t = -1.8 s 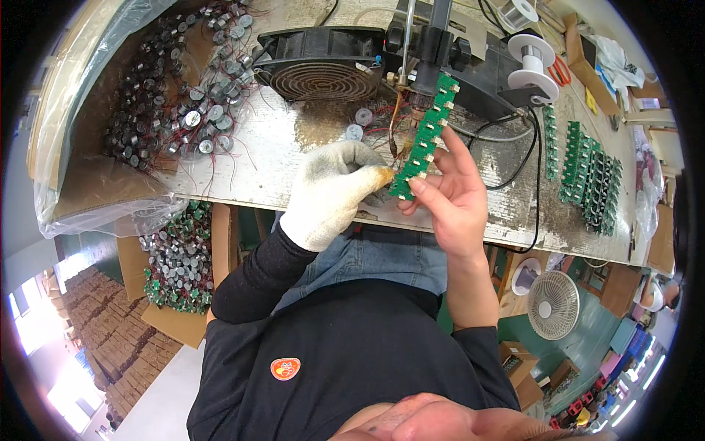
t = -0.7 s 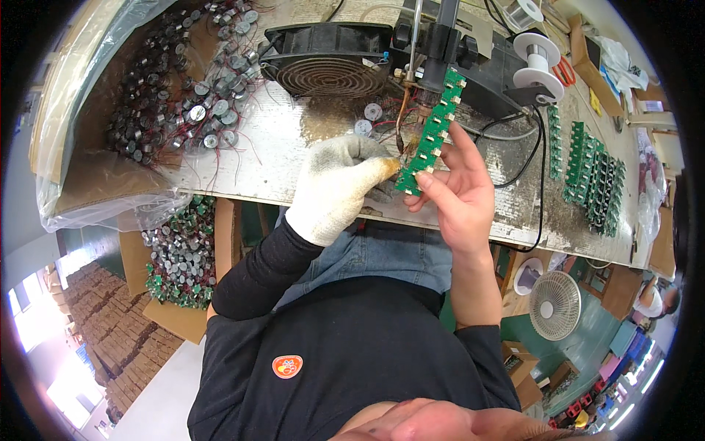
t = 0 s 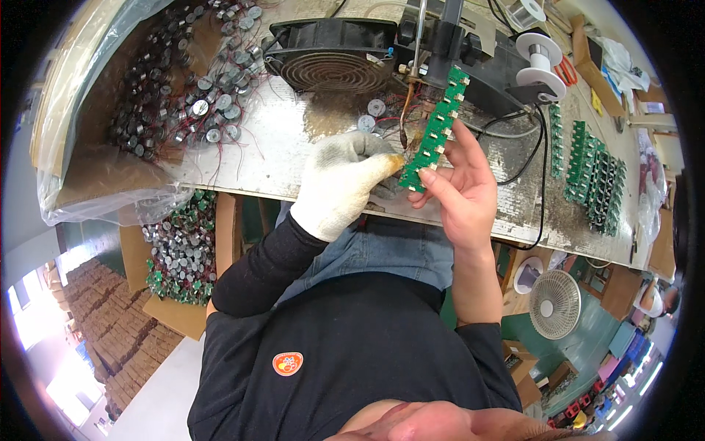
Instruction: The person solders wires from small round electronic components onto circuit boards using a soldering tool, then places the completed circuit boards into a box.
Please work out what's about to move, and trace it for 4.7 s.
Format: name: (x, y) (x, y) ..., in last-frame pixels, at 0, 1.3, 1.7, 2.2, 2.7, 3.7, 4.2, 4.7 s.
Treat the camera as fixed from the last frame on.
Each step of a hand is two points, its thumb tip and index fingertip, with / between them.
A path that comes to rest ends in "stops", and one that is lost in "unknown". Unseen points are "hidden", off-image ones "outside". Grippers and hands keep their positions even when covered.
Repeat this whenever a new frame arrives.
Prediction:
left hand: (395, 159)/(398, 162) (393, 164)/(396, 165) (390, 166)/(393, 167) (376, 161)/(377, 159) (383, 167)/(385, 166) (391, 164)/(393, 165) (390, 164)/(396, 162) (384, 170)/(385, 166)

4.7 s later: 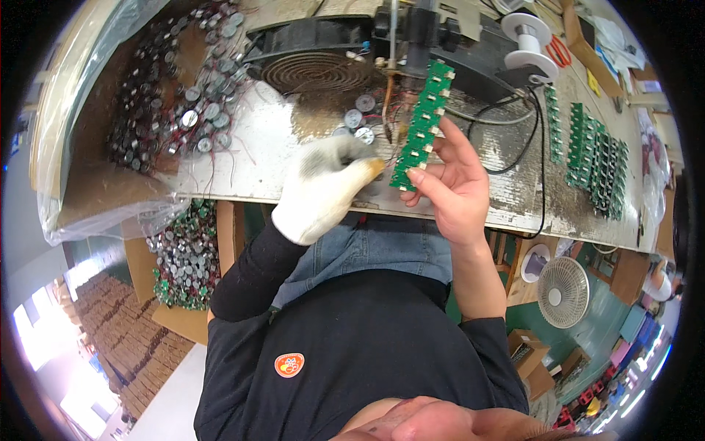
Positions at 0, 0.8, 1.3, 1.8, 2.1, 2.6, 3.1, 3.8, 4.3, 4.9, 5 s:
green circuit board strip: (424, 126) (432, 126) (432, 123) (432, 126) (431, 126) (430, 127) (427, 128) (424, 112) (434, 108) stops
round silver component with wires: hidden hidden hidden hidden hidden (215, 171) (320, 152) (338, 133) (344, 127) stops
left hand: (371, 166)/(372, 163) (219, 142)/(209, 136) (187, 161)/(176, 157) (198, 134)/(191, 130) (183, 88)/(175, 83) (170, 140)/(179, 110) (320, 163)/(311, 150) (375, 172)/(379, 174) (376, 163)/(381, 161) stops

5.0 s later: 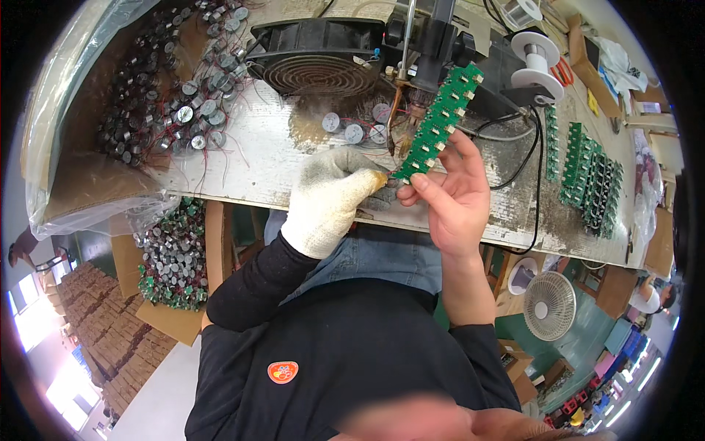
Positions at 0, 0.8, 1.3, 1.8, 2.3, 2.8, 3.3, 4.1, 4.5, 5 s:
green circuit board strip: (439, 123) (440, 124) (438, 126) (437, 129) (436, 131) (437, 252) (497, 204) (488, 154) (502, 160) (509, 163)
round silver component with wires: (354, 133) (354, 135) (354, 135) (353, 134) (354, 137) (393, 186) hidden hidden hidden hidden
left hand: (375, 175)/(380, 175) (375, 169)/(383, 173) (372, 170)/(377, 173) (378, 162)/(382, 167) (376, 174)/(378, 174) (404, 240)/(418, 225) (521, 230)/(520, 200) (503, 174)/(510, 161) (510, 182)/(517, 164) (512, 182)/(513, 164)

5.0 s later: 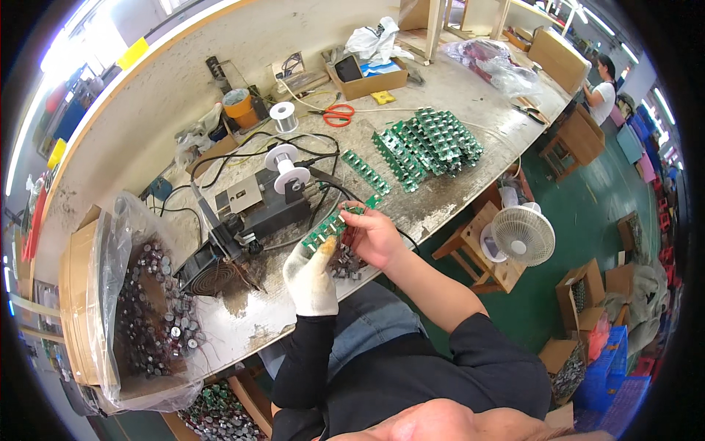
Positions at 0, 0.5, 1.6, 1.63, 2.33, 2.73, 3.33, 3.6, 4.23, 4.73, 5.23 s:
green circuit board strip: (328, 229) (335, 224) (351, 203) (353, 201) (242, 382) outside (200, 413) (209, 403) stops
left hand: (329, 241)/(327, 229) (334, 237)/(330, 224) (356, 218)/(338, 206) (358, 216)/(332, 205) (276, 371)/(263, 359) (210, 440)/(206, 436) (211, 408)/(202, 415) (229, 407)/(206, 410) (230, 408)/(209, 414) (225, 404)/(203, 410) (226, 404)/(203, 409)
right hand: (345, 213)/(343, 206) (347, 213)/(347, 201) (375, 184)/(351, 192) (375, 183)/(351, 191) outside outside outside outside outside outside outside

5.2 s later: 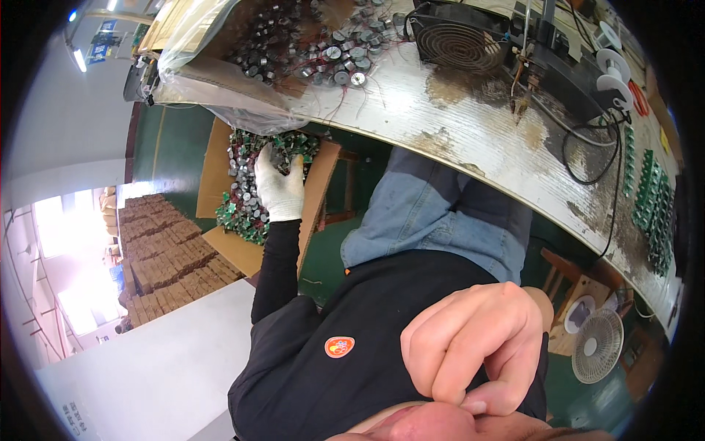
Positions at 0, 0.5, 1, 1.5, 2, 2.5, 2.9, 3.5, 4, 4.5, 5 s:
green circuit board strip: (643, 189) (643, 189) (643, 189) (643, 189) (643, 189) (643, 189) (643, 189) (643, 189) (645, 172) (652, 229) (625, 216)
left hand: (297, 161)/(268, 147) (296, 156)/(263, 143) (294, 155)/(267, 140) (311, 137)/(280, 123) (309, 107)/(280, 104) (298, 108)/(269, 107) (339, 95)/(322, 76) (354, 78)/(336, 67) (370, 59)/(360, 47) (396, 54)/(387, 48) (390, 5)/(376, 10)
right hand: (462, 413)/(447, 410) (449, 214)/(444, 220) (502, 437)/(459, 391) (516, 369)/(491, 331) unknown

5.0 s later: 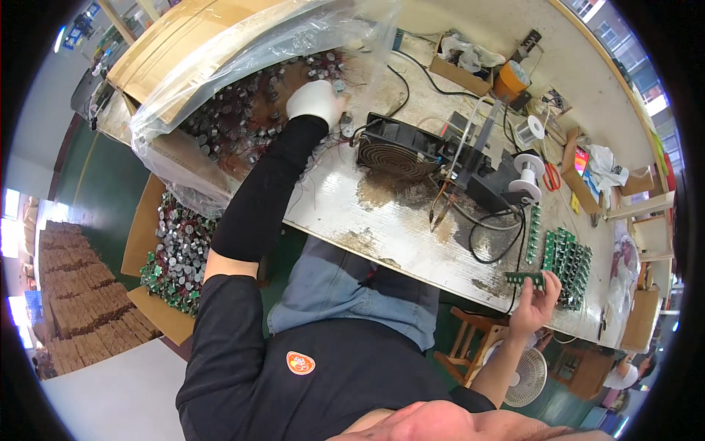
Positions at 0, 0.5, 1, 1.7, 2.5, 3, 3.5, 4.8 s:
green circuit board strip: (528, 280) (532, 278) (514, 268) (456, 280) (422, 267) stops
round silver component with wires: hidden hidden hidden (360, 213) (383, 214) (383, 213) hidden hidden
left hand: (343, 98)/(328, 100) (315, 87)/(310, 82) (326, 170)/(324, 159) (382, 237)/(383, 233) (416, 242)/(411, 246) (416, 238)/(410, 243) (413, 237)/(410, 241) (415, 232)/(412, 237)
right hand: (530, 282)/(542, 275) (527, 277)/(550, 266) (502, 266)/(537, 254) (454, 285)/(478, 256) (420, 275)/(441, 239) stops

